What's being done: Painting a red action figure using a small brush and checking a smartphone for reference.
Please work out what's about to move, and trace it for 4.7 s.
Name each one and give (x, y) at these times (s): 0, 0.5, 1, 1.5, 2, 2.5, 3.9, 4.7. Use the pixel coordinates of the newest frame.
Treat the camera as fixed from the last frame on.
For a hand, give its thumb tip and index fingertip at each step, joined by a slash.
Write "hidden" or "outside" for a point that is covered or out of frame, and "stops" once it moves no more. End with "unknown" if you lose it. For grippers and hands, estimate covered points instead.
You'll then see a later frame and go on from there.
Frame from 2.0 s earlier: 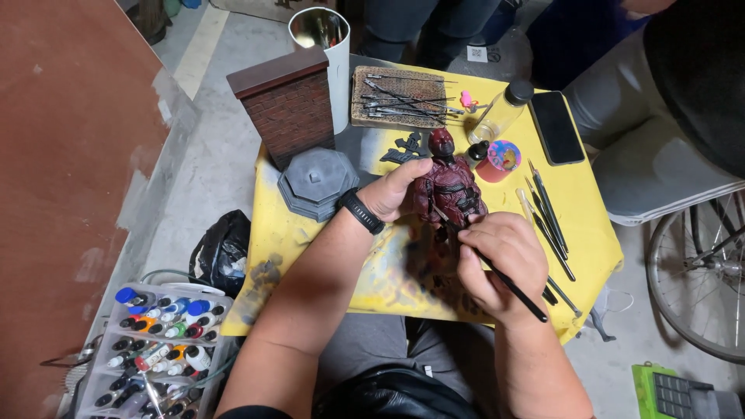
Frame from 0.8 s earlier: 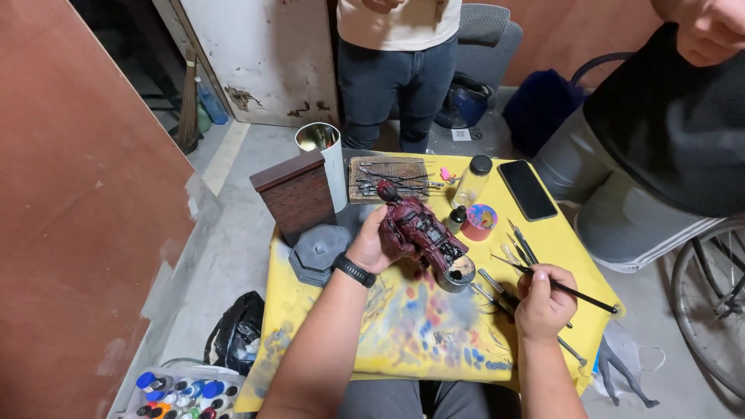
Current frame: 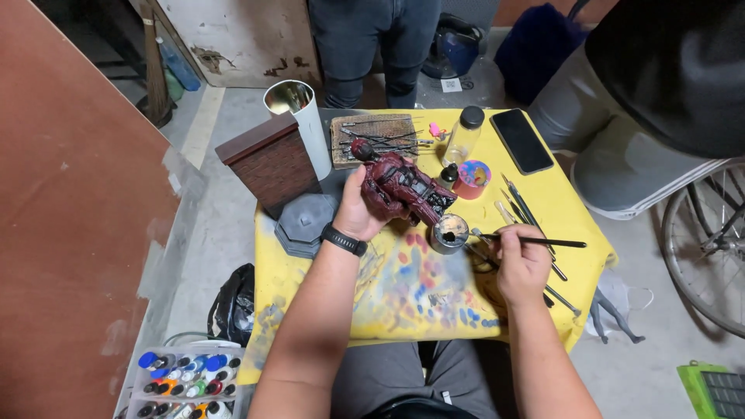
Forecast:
dark red action figure: (402, 186) (400, 184) (402, 186) (402, 183) (405, 184) (404, 184) (417, 206) (417, 205)
black fine-tipped paintbrush: (530, 240) (557, 236) (542, 242) (540, 227) (513, 226) (514, 226) (478, 279) (464, 274)
left hand: (359, 163)/(397, 171) (356, 162)/(396, 171) (364, 165)/(405, 163) (358, 161)/(398, 168) (359, 162)/(401, 172) (364, 161)/(402, 162) (392, 187)/(430, 186) (397, 186)/(431, 185)
right hand: (507, 231)/(501, 234) (535, 215)/(534, 223) (525, 223)/(528, 233) (521, 221)/(508, 227) (492, 223)/(484, 227) (498, 225)/(490, 229) (443, 264)/(443, 253) (431, 253)/(429, 246)

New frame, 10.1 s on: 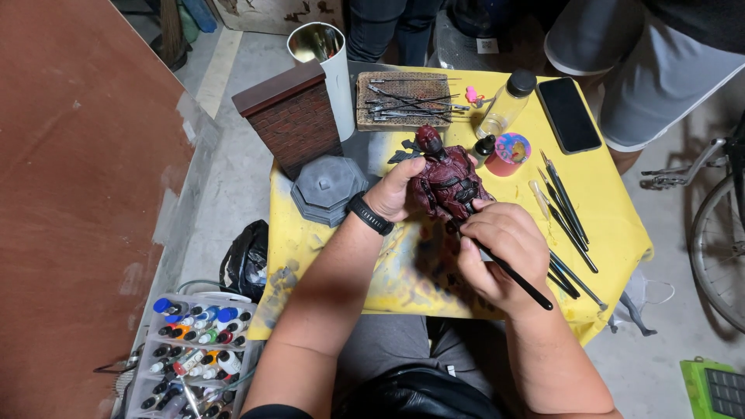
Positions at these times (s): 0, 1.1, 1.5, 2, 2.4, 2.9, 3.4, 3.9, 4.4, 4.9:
dark red action figure: (449, 183) (448, 188) (458, 192) (448, 191) (435, 197) (321, 170) (308, 169) (307, 167) (308, 167) (313, 158)
black fine-tipped paintbrush: (497, 260) (529, 242) (530, 244) (518, 250) (508, 255) (542, 258) stops
left hand: (429, 161)/(463, 162) (421, 171)/(450, 160) (424, 179)/(450, 157) (424, 204)/(423, 166) (435, 210)/(429, 176) (327, 180)/(311, 146) (322, 177)/(296, 152) (319, 178)/(293, 149) (316, 186)/(294, 152) (310, 193)/(260, 156)
right hand: (462, 238)/(460, 233) (475, 249)/(522, 212) (474, 242)/(523, 218) (462, 245)/(501, 236) (447, 255)/(490, 241) (494, 251)/(532, 236) stops

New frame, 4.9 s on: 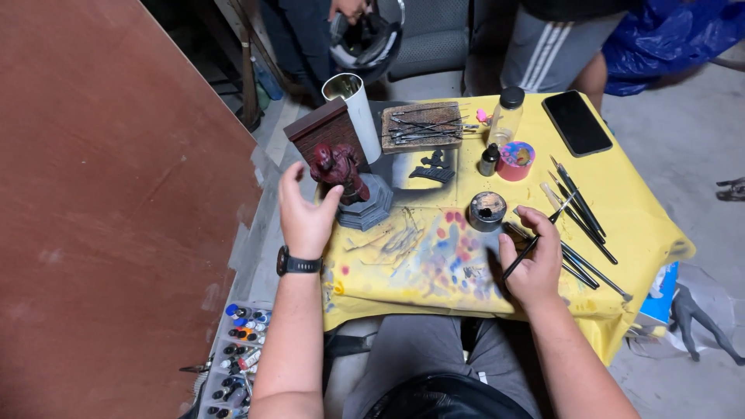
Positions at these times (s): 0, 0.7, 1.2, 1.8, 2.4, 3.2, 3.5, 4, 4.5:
black fine-tipped paintbrush: (538, 237) (552, 243) (540, 244) (504, 271) (509, 274) (524, 261) (527, 259) (562, 239) (555, 244)
small black paint dropper bottle: (488, 162) (490, 160) (464, 202) (457, 277) (459, 278) (466, 274) (472, 257) (454, 225) (470, 197)
small black bottle cap: (491, 151) (495, 151) (474, 190) (470, 271) (476, 271) (488, 268) (500, 255) (538, 234) (534, 237)
left hand: (338, 191)/(301, 165) (493, 171)/(484, 147) (477, 211)/(464, 190) (463, 291)/(456, 258) (469, 292)/(468, 265) (472, 263)/(482, 275) (482, 264)/(491, 251) (457, 232)/(464, 212) (475, 211)/(472, 185)
right hand: (502, 235)/(528, 215) (541, 230)/(531, 225) (517, 233)/(519, 223) (480, 264)/(489, 264) (482, 280)/(482, 268) (488, 276)/(484, 265) (497, 262)/(498, 242) (528, 239)/(537, 222) (524, 239)/(534, 228)

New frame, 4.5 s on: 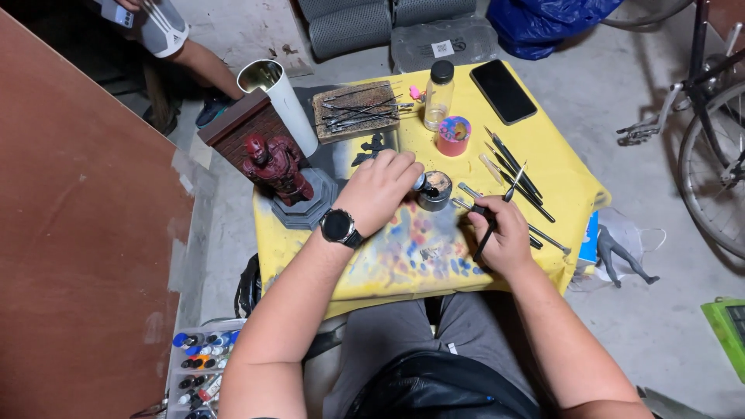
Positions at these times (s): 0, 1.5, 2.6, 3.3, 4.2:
black fine-tipped paintbrush: (499, 213) (498, 212) (501, 209) (501, 210) (458, 206)
small black paint dropper bottle: (414, 180) (421, 181) (422, 180) (413, 180) (411, 222)
small black bottle cap: (480, 209) (479, 209) (479, 207) (480, 208) (430, 216)
left hand: (421, 194)/(414, 168) (417, 172)/(420, 166) (418, 170)/(418, 167) (407, 182)/(412, 168) (412, 213)/(421, 212)
right hand: (471, 213)/(478, 201) (471, 212)/(479, 198) (472, 211)/(480, 198) (472, 211)/(480, 198) (430, 221)/(426, 209)

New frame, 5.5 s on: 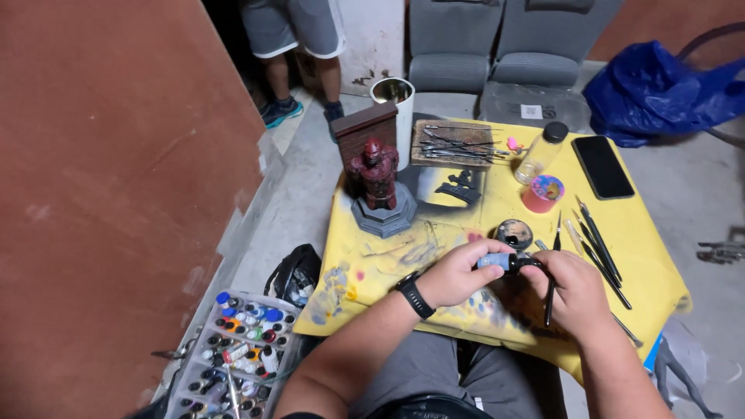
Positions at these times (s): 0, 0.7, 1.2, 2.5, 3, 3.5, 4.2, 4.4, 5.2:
black fine-tipped paintbrush: (553, 274) (578, 300) (589, 283) (588, 284) stops
small black paint dropper bottle: (494, 263) (490, 216) (496, 182) (499, 195) stops
small black bottle cap: (520, 262) (509, 211) (503, 176) (505, 185) stops
left hand: (499, 269)/(511, 252) (496, 227)/(500, 198) (502, 194)/(501, 176) (370, 182)/(359, 161) (374, 174)/(363, 131) (366, 182)/(349, 150) (380, 186)/(358, 157) stops
right hand: (525, 271)/(532, 265) (557, 275)/(566, 261) (567, 268)/(576, 260) (565, 270)/(573, 261) stops

